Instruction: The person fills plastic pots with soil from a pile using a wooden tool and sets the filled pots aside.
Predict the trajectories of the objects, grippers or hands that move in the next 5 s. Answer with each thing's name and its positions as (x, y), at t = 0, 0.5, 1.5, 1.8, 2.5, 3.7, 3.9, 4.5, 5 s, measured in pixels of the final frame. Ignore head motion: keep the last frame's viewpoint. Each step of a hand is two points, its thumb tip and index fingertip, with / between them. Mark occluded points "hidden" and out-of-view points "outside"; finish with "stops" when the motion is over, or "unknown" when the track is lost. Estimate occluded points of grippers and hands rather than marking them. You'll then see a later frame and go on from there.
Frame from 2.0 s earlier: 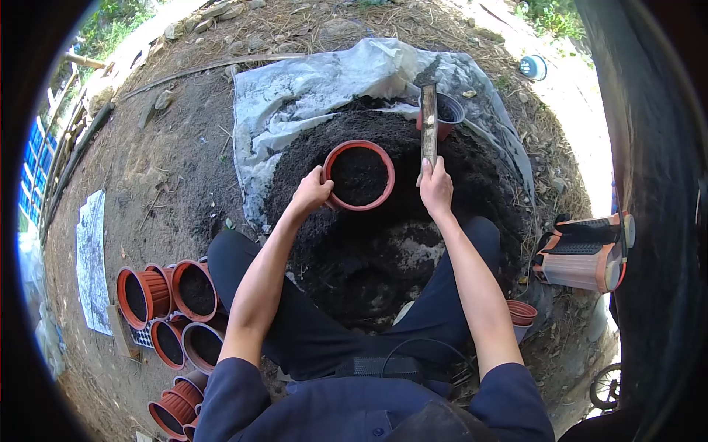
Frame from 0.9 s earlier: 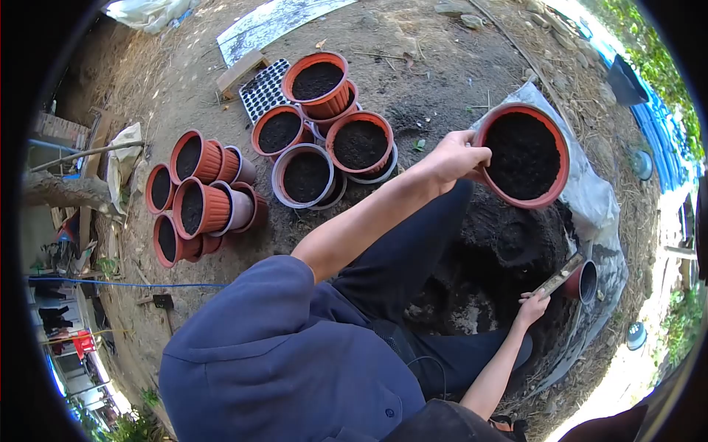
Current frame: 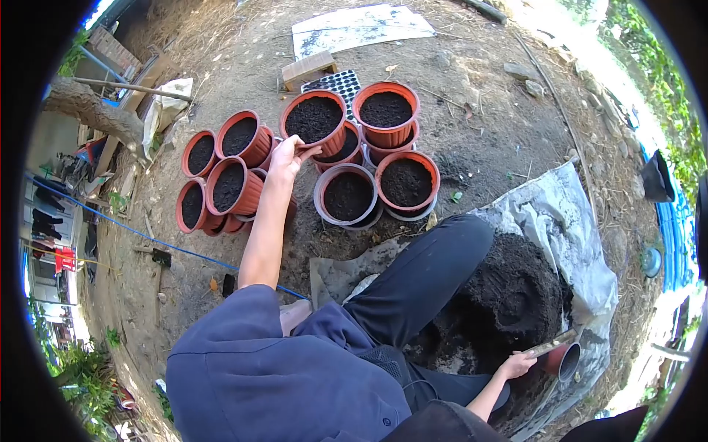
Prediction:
terracotta plastic pot filled with soil: (315, 122) (326, 125) (381, 168) stops
red-brown pot with dark grey rim: (562, 360) (562, 360) (562, 360) (562, 360) (563, 360) (549, 334) (569, 329) (524, 310) (522, 289)
flat wooden tool: (549, 346) (547, 340) (535, 387) (529, 413) (511, 431) (517, 424) (526, 417) (529, 390) (516, 342)
left hand: (301, 140)/(303, 142) (310, 141)/(311, 142) (456, 205)/(451, 200) (529, 347)/(532, 342) (563, 361)/(555, 359) (521, 340)/(523, 341) (542, 334)/(545, 336) (526, 307)/(525, 304) (527, 304)/(521, 293)
right hand: (535, 351)/(528, 354) (532, 347)/(526, 350) (526, 389)/(523, 384) (517, 415)/(513, 409) (503, 428)/(503, 424) (513, 423)/(512, 417) (519, 417)/(518, 411) (523, 383)/(522, 381) (495, 342)/(503, 342)

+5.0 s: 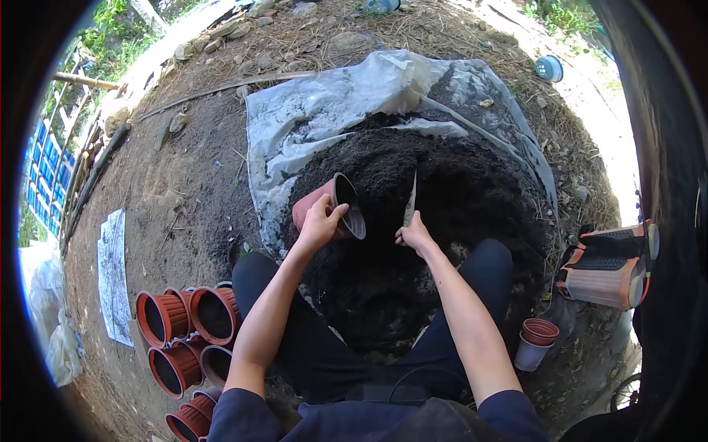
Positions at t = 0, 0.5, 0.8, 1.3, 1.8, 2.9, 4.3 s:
flat wooden tool: (410, 201) (361, 221) (432, 205) (387, 230) (434, 216) (425, 191) (380, 227)
right hand: (403, 230)/(407, 217) (380, 254)/(376, 241) (418, 224)/(417, 227) (386, 244)/(390, 240) (422, 228)/(418, 235) (418, 211)/(416, 217) (378, 244)/(378, 248)

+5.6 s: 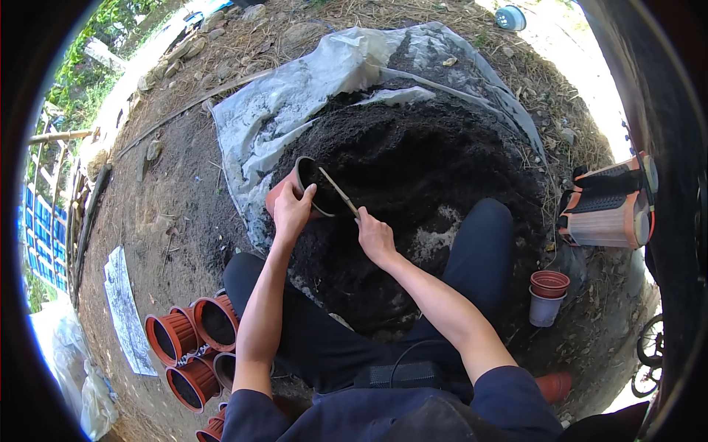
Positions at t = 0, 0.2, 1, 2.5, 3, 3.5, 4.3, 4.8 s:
flat wooden tool: (340, 192) (393, 179) (357, 211) (335, 190) (405, 181) (353, 210) (402, 169) (408, 162)
left hand: (313, 187)/(299, 197) (312, 186)/(298, 198) (316, 185)/(301, 194) (317, 187)/(302, 193) (312, 188)/(300, 187) (317, 188)/(302, 188) (279, 199)/(280, 202) (287, 197)/(283, 203)
right hand: (359, 219)/(363, 215) (392, 207)/(396, 208) (356, 226)/(361, 225) (356, 215)/(360, 209) (399, 199)/(402, 202) (352, 224)/(356, 225) (395, 192)/(396, 197) (393, 185)/(394, 188)

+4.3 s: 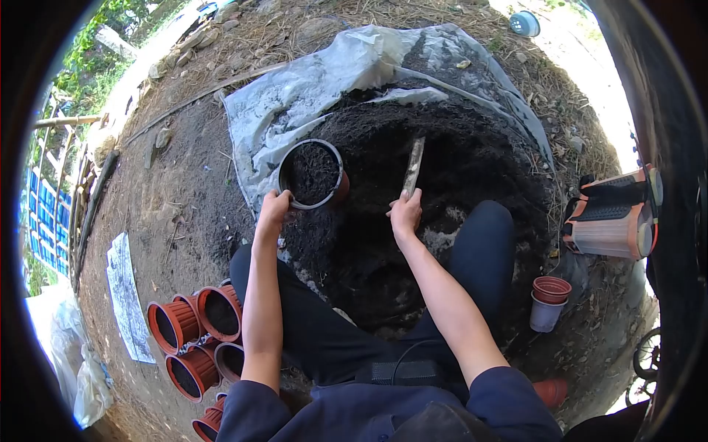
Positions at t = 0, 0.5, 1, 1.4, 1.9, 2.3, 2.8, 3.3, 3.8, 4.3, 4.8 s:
red-brown pot with dark grey rim: (313, 175) (323, 174) (321, 173) (322, 173) (322, 173) (318, 176) (324, 174) (296, 177) (172, 310) (195, 329) (194, 327)
flat wooden tool: (414, 168) (419, 161) (353, 149) (339, 140) (330, 86) (351, 102) (376, 114) (381, 154) (335, 159) (342, 164) (344, 170)
left hand: (290, 192)/(290, 194) (299, 190)/(293, 196) (284, 184)/(278, 181) (284, 182)/(279, 175) (279, 177)/(270, 172) (293, 195)/(291, 200) (296, 191)/(290, 193) (273, 197)/(270, 198) (189, 334)/(185, 331) (209, 348)/(207, 345) (198, 347)/(203, 346)
right hand: (406, 191)/(406, 195) (403, 184)/(405, 186) (383, 163)/(383, 158) (368, 145)/(367, 138) (343, 119)/(352, 121) (363, 126)/(369, 133) (386, 136)/(388, 146) (386, 175)/(386, 178) (341, 171)/(342, 176) (350, 180)/(350, 185) (352, 186)/(353, 191)

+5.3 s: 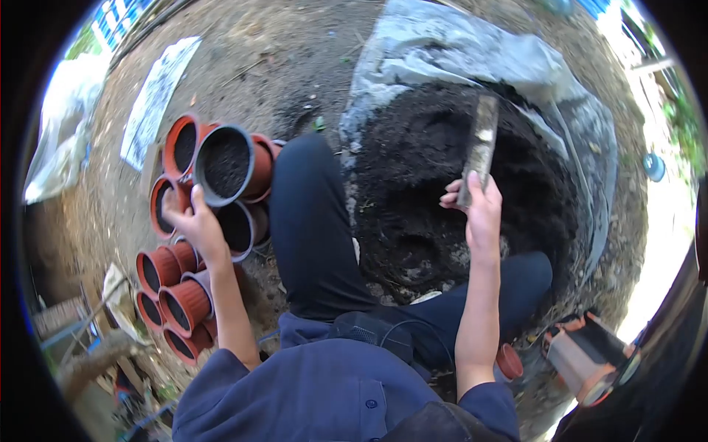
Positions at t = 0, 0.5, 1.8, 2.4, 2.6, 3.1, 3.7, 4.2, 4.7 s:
flat wooden tool: (480, 149) (518, 195) (573, 427) (507, 385) (509, 383) (518, 379) (517, 374) (518, 388) (556, 429)
empty ribbed terracotta plastic pot: (509, 360) (509, 360) (509, 360) (509, 360) (509, 360) (509, 358) (503, 352) (497, 356) (547, 369)
translucent whitish pot with red interior: (501, 373) (501, 373) (501, 373) (501, 373) (493, 373) (493, 373) (485, 374) (476, 390) (509, 419)
left hand: (194, 186)/(171, 190) (417, 127)/(423, 119) (436, 257)/(439, 232) (354, 280)/(357, 258) (343, 292)/(343, 268) (346, 291)/(342, 269) (327, 296)/(325, 277) (363, 326)/(366, 305) outside
right hand: (477, 172)/(465, 176) (512, 209)/(496, 208) (544, 427)/(551, 416) (502, 380)/(497, 380) (505, 377)/(495, 379) (510, 377)/(502, 377) (501, 379)/(497, 379) (500, 394)/(495, 397) (525, 437)/(524, 430)

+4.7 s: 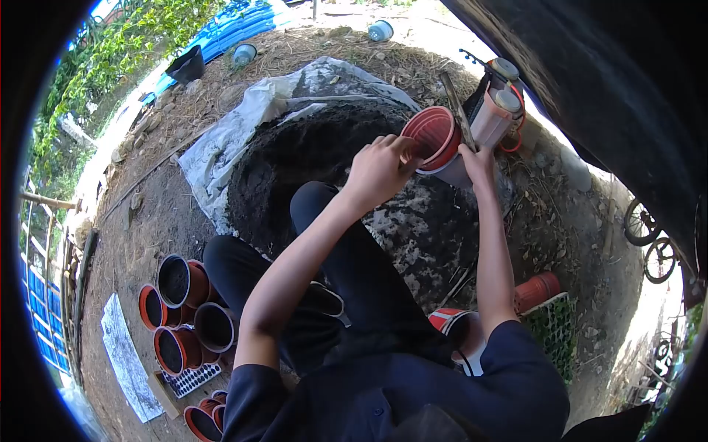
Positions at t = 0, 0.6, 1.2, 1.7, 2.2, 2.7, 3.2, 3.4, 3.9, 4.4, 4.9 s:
flat wooden tool: (458, 113) (448, 180) (456, 194) (492, 194) (520, 136) (423, 84) (324, 113) (323, 147) (343, 203) (285, 183) (306, 179)
empty ribbed terracotta plastic pot: (430, 139) (426, 213) (423, 204) (422, 220) (447, 170) (447, 170) (447, 170) (447, 170) (447, 170) hidden hidden
translucent whitish pot with red interior: (452, 168) (438, 239) (435, 232) (475, 222) (471, 205) (336, 256) (265, 177) (276, 184) (254, 206) (241, 204) (237, 208)
left hand: (418, 162)/(411, 145) (430, 219)/(414, 205) (431, 207)/(427, 202) (428, 213)/(423, 208) (412, 219)/(416, 211) (299, 248)/(301, 235) (284, 200)/(284, 203) (277, 199)/(275, 202) (255, 205)/(255, 208) (257, 206)/(253, 212) (267, 211)/(263, 216)
right hand: (463, 145)/(465, 150) (449, 211)/(450, 215) (454, 218)/(459, 224) (492, 221)/(496, 222) (507, 175)/(506, 180) (419, 153)/(417, 159) (317, 155)/(317, 158) (321, 173)/(324, 176) (337, 215)/(338, 221) (296, 195)/(300, 191) (309, 189)/(313, 190)

